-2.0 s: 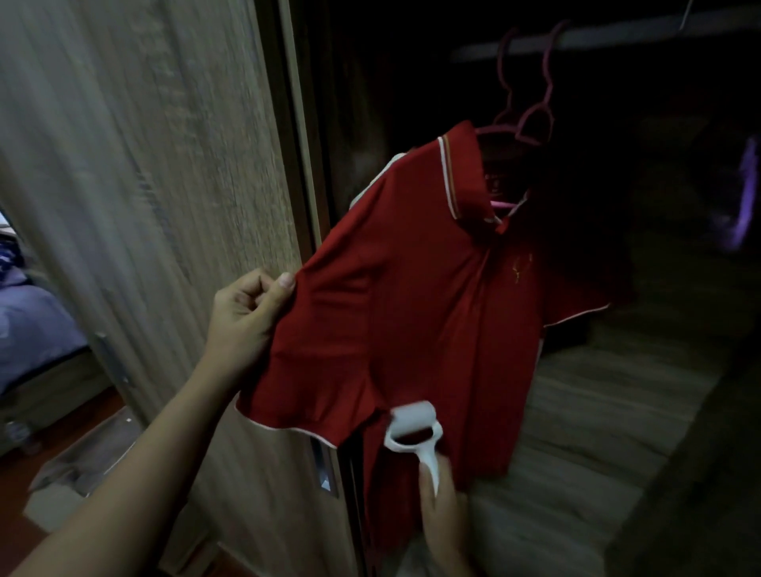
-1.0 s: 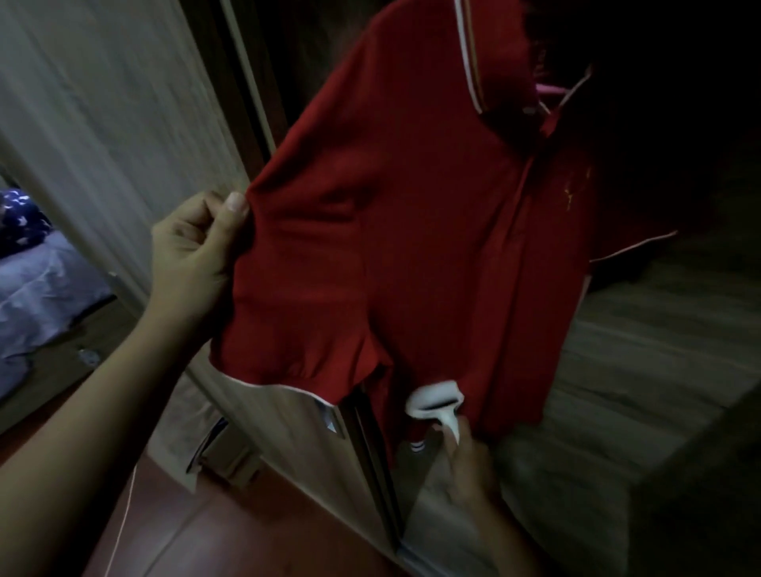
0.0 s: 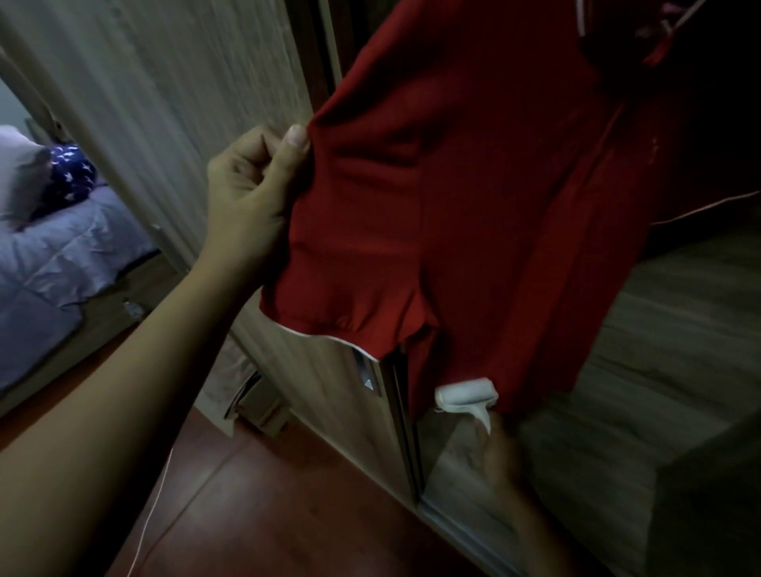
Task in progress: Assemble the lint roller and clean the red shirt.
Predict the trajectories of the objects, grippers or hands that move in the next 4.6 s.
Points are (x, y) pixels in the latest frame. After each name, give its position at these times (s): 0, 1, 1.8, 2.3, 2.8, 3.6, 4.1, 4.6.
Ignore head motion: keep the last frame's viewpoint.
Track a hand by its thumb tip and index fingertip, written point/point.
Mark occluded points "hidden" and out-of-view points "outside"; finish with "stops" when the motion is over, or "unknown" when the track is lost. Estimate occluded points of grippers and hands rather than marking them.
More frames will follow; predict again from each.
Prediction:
white lint roller: (467, 399) (521, 308) (553, 277) (575, 232) (590, 244) (504, 312) (465, 272) (521, 199)
red polo shirt with white trim: (487, 190) (497, 181) (488, 183) (478, 186) (486, 186) (479, 194) (491, 198) (464, 216)
left hand: (300, 127)/(289, 174) (298, 127)/(297, 174) (300, 127)/(305, 179) (299, 128)/(308, 180) (302, 119)/(308, 178) (300, 131)/(310, 183) (298, 127)/(296, 181) (301, 131)/(294, 182)
right hand: (472, 409)/(480, 410) (539, 331)/(546, 324) (580, 301)/(578, 288) (586, 270)/(576, 271) (618, 273)/(610, 265) (523, 348)/(509, 349) (483, 330)/(468, 336) (540, 256)/(530, 244)

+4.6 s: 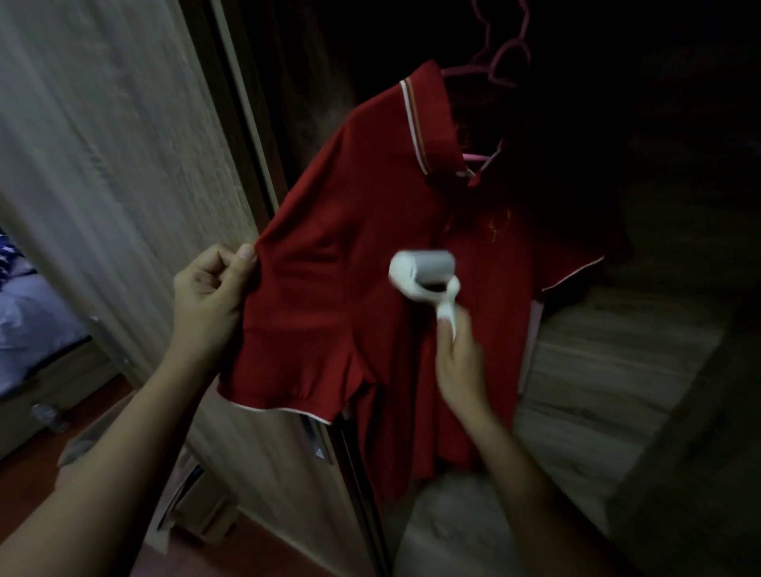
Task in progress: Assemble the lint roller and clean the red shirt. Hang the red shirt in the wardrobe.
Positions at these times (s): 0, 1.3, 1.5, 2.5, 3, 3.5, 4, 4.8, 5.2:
white lint roller: (426, 277) outside outside hidden hidden hidden hidden hidden hidden
red polo shirt with white trim: (386, 292) (536, 335) (547, 112) stops
left hand: (249, 244)/(244, 281) outside outside unknown
right hand: (445, 319)/(438, 311) outside unknown

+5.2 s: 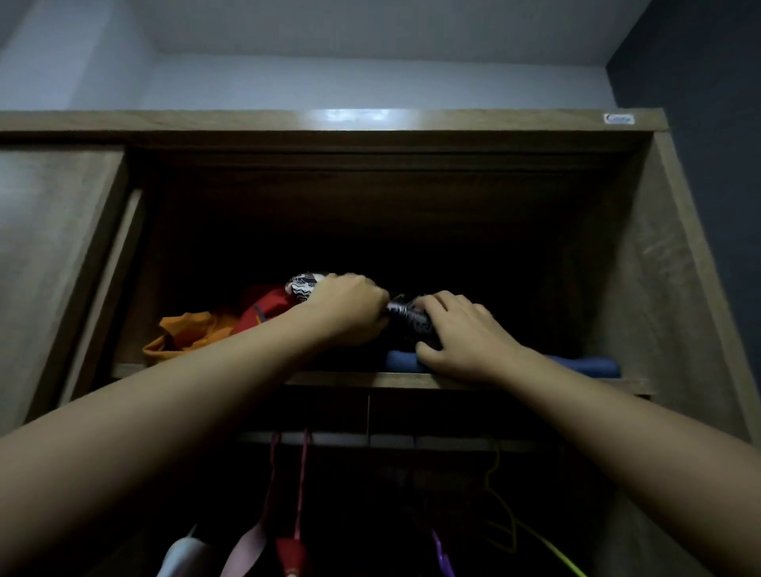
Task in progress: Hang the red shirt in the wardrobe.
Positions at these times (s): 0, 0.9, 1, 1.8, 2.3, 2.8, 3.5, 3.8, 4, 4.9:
black-and-white patterned garment: (398, 312) (501, 312) (504, 336) (474, 337) (483, 338) (504, 340) stops
red polo shirt with yellow trim: (264, 308) (264, 308) (264, 308) (264, 308) (304, 339) (311, 301) (291, 353) outside outside hidden
left hand: (392, 311)/(384, 293) (478, 326)/(480, 313) (478, 344)/(485, 328) (371, 309)/(421, 281) (340, 360)/(352, 319) (320, 264)/(327, 240) (202, 271)/(229, 232) (169, 560)/(164, 517) outside outside
right hand: (414, 342)/(413, 294) (525, 305)/(500, 286) (537, 340)/(494, 309) (565, 375)/(508, 316) (477, 347)/(499, 323) (405, 415)/(404, 330) (446, 416)/(447, 265) outside outside outside

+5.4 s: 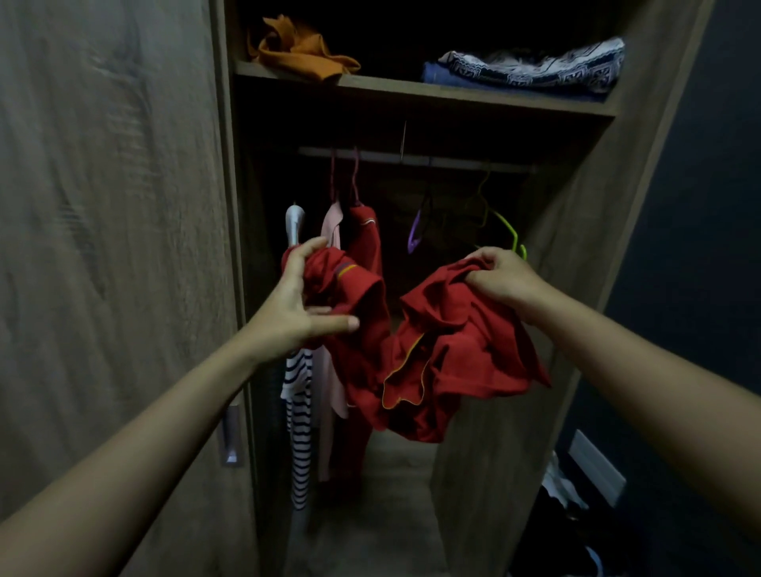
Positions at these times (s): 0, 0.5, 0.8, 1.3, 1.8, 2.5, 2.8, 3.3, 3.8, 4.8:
red polo shirt with yellow trim: (416, 351) (415, 379) (365, 419) (363, 426) (395, 438) (521, 384) (551, 346) (530, 353) (488, 388) (521, 412)
purple hanger: (415, 230) (415, 230) (415, 230) (415, 230) (415, 230) (415, 230) (421, 211) (416, 219) (375, 258) (437, 271)
left hand: (353, 318)/(337, 242) (357, 287)/(354, 263) (386, 274)/(373, 265) (310, 235)/(316, 215) (322, 311)/(329, 301) (440, 229)/(439, 217) (432, 212)/(413, 191) (430, 205)/(418, 196) (328, 259)/(325, 267) (415, 443)/(437, 409)
right hand: (458, 276)/(456, 270) (450, 309)/(441, 300) (405, 361)/(386, 327) (451, 378)/(421, 352) (504, 363)/(475, 340) (534, 267)/(507, 277) (545, 252)/(520, 261) (547, 266)/(526, 273) (510, 285)/(493, 285) (476, 244)/(492, 246)

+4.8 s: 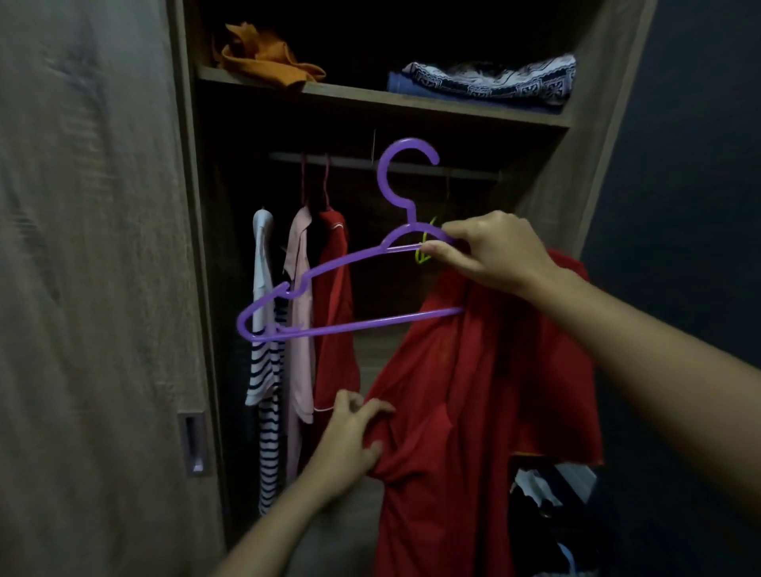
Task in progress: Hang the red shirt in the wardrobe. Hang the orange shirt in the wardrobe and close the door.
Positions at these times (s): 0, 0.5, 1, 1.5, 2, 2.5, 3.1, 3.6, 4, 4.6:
red polo shirt with white trim: (334, 333) (334, 333) (334, 333) (334, 333) (334, 333) (334, 333) (349, 298) (354, 281) (356, 282) (360, 245)
red polo shirt with yellow trim: (476, 410) (429, 437) (376, 408) (336, 403) (356, 402) (409, 333) (421, 255) (412, 250) (416, 258) (410, 215)
purple hanger: (398, 274) (410, 322) (390, 300) (358, 298) (384, 302) (404, 242) (417, 197) (400, 172) (396, 185) hidden
orange shirt: (266, 58) (266, 58) (266, 58) (266, 58) (266, 58) (266, 58) (266, 58) (266, 58) (266, 58) (294, 70)
left hand: (379, 445)/(401, 410) (356, 379)/(370, 329) (283, 309)/(284, 324) (250, 318)/(265, 313) (345, 331)/(328, 327) (368, 241)/(356, 243) (362, 239)/(349, 222) (364, 239)/(349, 215) (366, 237)/(358, 232) (322, 69)/(286, 40)
right hand: (429, 246)/(449, 249) (425, 309)/(448, 313) (425, 304)/(437, 300) (445, 314)/(435, 324) (388, 307)/(384, 320) (388, 267)/(390, 269) (410, 234)/(400, 213) (393, 195)/(385, 195) (389, 204)/(390, 204) (389, 111)/(387, 73)

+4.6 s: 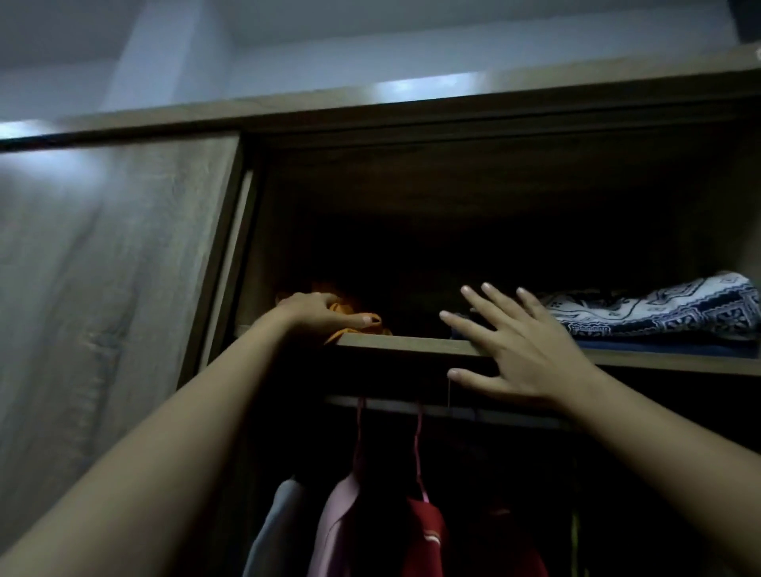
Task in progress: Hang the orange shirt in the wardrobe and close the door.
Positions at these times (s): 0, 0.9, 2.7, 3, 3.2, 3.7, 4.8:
orange shirt: (345, 319) (372, 369) outside outside outside hidden hidden
left hand: (368, 319)/(340, 293) (348, 389)/(381, 372) unknown
right hand: (448, 363)/(447, 315) (391, 398)/(414, 388) (564, 574)/outside (526, 540)/outside (482, 484)/(467, 513) (493, 486)/(483, 487) outside

